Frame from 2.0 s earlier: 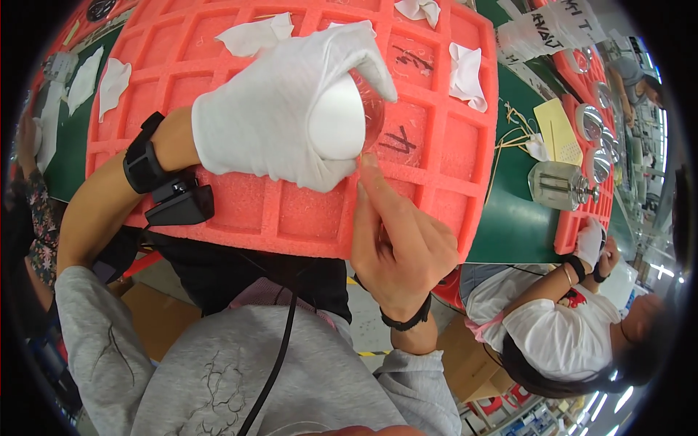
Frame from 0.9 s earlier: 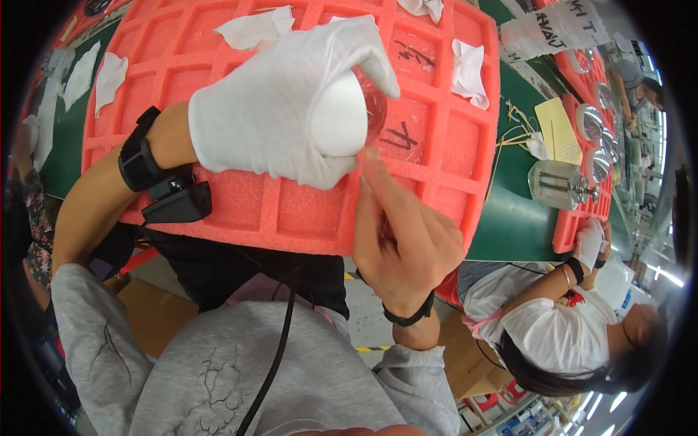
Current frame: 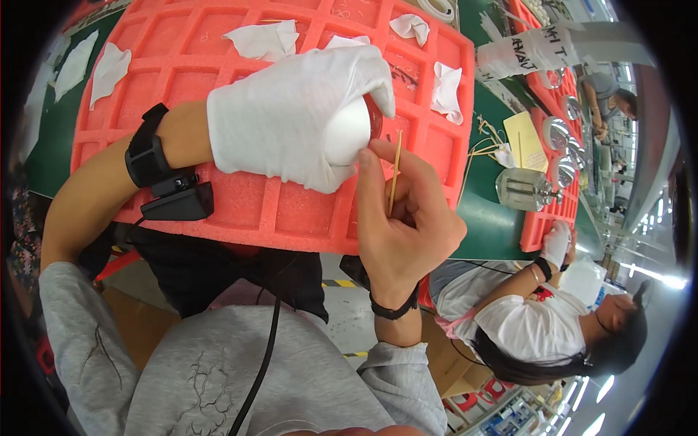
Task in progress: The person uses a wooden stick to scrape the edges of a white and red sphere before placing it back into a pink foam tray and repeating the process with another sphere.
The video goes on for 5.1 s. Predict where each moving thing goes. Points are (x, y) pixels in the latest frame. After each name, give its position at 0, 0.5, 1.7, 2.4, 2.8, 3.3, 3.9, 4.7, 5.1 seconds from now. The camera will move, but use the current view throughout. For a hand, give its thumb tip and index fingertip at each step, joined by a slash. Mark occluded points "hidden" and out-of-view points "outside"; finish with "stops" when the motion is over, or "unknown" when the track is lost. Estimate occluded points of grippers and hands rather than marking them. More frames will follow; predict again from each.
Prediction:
white and clear red-tinted sphere: (347, 126) (350, 131) (347, 143) (336, 121) (329, 115) (336, 113) (337, 115) (338, 120) (334, 122)
thin wooden stick: (395, 174) (408, 156) (407, 167) (394, 111) (386, 83) (407, 83) (417, 87) (415, 116) (425, 117)
left hand: (333, 157)/(375, 113) (346, 153)/(379, 113) (345, 148)/(353, 141) (348, 129)/(354, 117) (339, 119)/(354, 108) (334, 87)/(342, 81) (335, 128)/(351, 117) (386, 97)/(397, 78) (362, 95)/(365, 82)
right hand: (369, 160)/(383, 147) (385, 151)/(387, 147) (387, 155)/(388, 149) (428, 35)/(411, 10) (358, 139)/(338, 63) (353, 144)/(361, 68) (355, 150)/(367, 67) (415, 116)/(421, 113) (416, 113)/(422, 113)

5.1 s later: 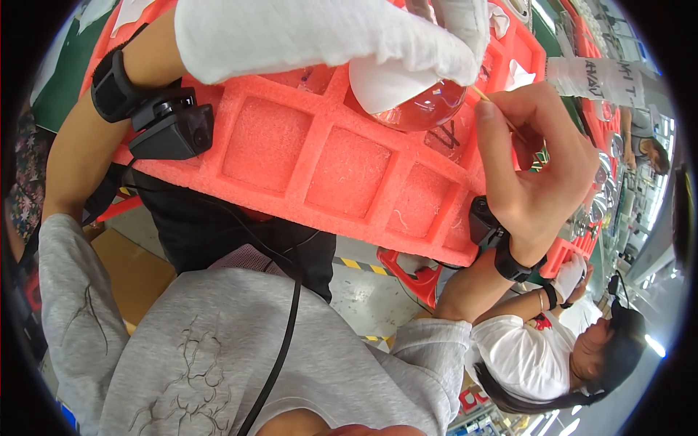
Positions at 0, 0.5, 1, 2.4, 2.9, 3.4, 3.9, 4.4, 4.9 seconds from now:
white and clear red-tinted sphere: (406, 87) (407, 81) (404, 79) (402, 87) (423, 96) (420, 97) (419, 93) (406, 103) (387, 94)
thin wooden stick: (499, 112) (478, 100) (467, 98) (448, 120) (492, 109) (503, 99) (509, 92) (581, 63) (543, 60)
left hand: (450, 63)/(452, 51) (443, 64)/(451, 49) (414, 59)/(416, 54) (373, 141)/(450, 71) (396, 138)/(462, 76) (389, 137)/(455, 76) (391, 136)/(453, 72) (375, 148)/(456, 84) (340, 146)/(438, 74)
right hand: (490, 105)/(498, 106) (471, 104)/(482, 107) (464, 98)/(470, 97) (426, 115)/(443, 103) (448, 114)/(452, 104) (454, 104)/(452, 101) (459, 104)/(455, 100) (636, 71)/(610, 78) (562, 46)/(532, 42)

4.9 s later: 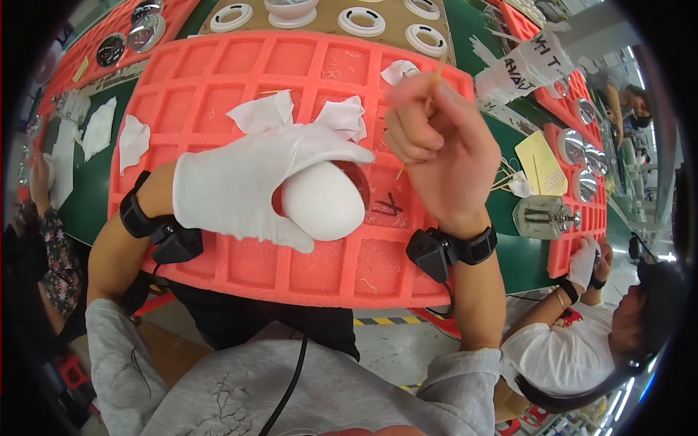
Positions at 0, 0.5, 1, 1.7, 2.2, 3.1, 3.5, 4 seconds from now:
white and clear red-tinted sphere: (323, 198) (327, 200) (329, 194) (348, 207) stops
thin wooden stick: (422, 118) (480, 125) (474, 73) (427, 112) (418, 125) (423, 129) (402, 137) (409, 133)
left hand: (304, 245)/(355, 167) (317, 240)/(344, 171) (330, 252)/(356, 171) (343, 246)/(362, 172) (355, 222)/(355, 181) (353, 216)/(352, 184) (351, 224)/(355, 176) (351, 221)/(355, 179)
right hand: (439, 88)/(404, 110) (450, 71)/(418, 64) (465, 61)/(428, 46) (481, 53)/(442, 119) (482, 56)/(437, 134) (491, 65)/(443, 133) (476, 61)/(422, 153) (476, 61)/(426, 143)

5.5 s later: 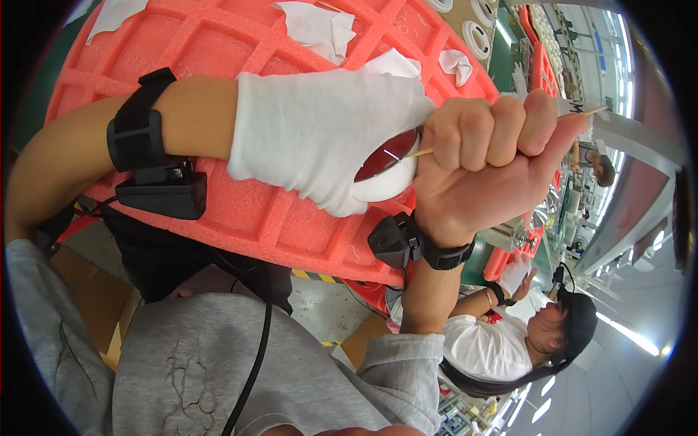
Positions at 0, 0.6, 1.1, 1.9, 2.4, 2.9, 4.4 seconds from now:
thin wooden stick: (502, 133) (499, 144) (510, 139) (498, 139) (498, 140) (500, 137) (501, 148)
left hand: (378, 181)/(399, 138) (377, 182)/(399, 139) (377, 185)/(396, 144) (381, 177)/(402, 140) (387, 179)/(399, 144) (378, 179)/(401, 139) (392, 177)/(396, 142)
right hand: (583, 124)/(524, 154) (591, 138)/(510, 168) (596, 135)/(515, 164) (586, 125)/(523, 158) (587, 129)/(519, 160) (581, 125)/(518, 158) (587, 146)/(515, 173)

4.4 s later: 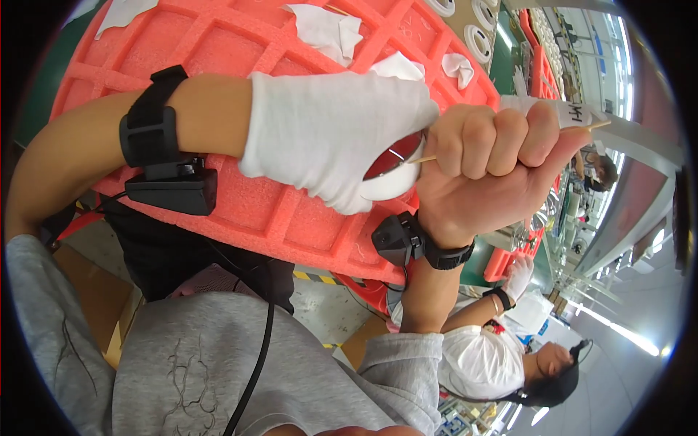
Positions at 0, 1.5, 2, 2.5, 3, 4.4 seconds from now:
white and clear red-tinted sphere: (393, 168) (389, 168) (382, 171) (394, 163) (391, 156) (374, 152)
thin wooden stick: (506, 143) (519, 146) (534, 148) (527, 138) (451, 136) (582, 115)
left hand: (397, 174)/(401, 140) (392, 175)/(391, 149) (392, 181)/(397, 151) (381, 183)/(408, 143) (373, 186)/(360, 132) (340, 197)/(424, 128)
right hand: (589, 140)/(520, 167) (600, 154)/(513, 174) (599, 155)/(496, 177) (599, 136)/(532, 166) (405, 158)/(416, 129) (594, 123)/(541, 120)

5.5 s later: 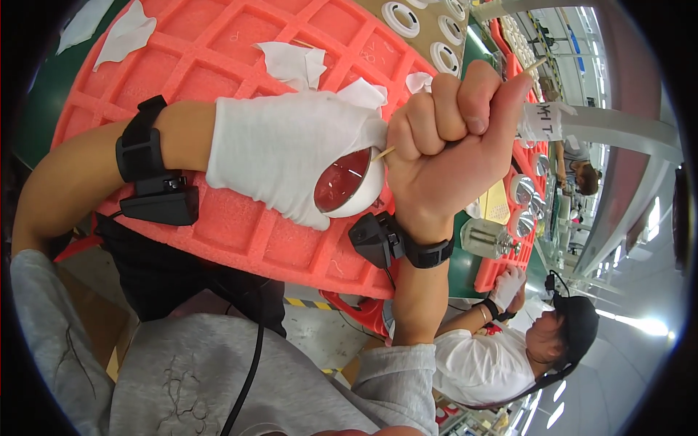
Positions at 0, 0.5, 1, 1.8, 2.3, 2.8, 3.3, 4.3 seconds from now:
thin wooden stick: (460, 109) (443, 112) (455, 114) (458, 119) (450, 126) (426, 128) (436, 128) (449, 116)
left hand: (332, 207)/(360, 159) (320, 209)/(349, 172) (332, 208)/(363, 168) (332, 216)/(359, 179) (324, 218)/(357, 187) (310, 221)/(350, 185) (321, 219)/(355, 182) (331, 214)/(353, 177)
right hand: (530, 82)/(473, 124) (501, 81)/(449, 136) (515, 88)/(464, 136) (513, 96)/(460, 146) (521, 103)/(453, 151) (485, 78)/(436, 137) (499, 79)/(450, 140) (502, 92)/(456, 139)

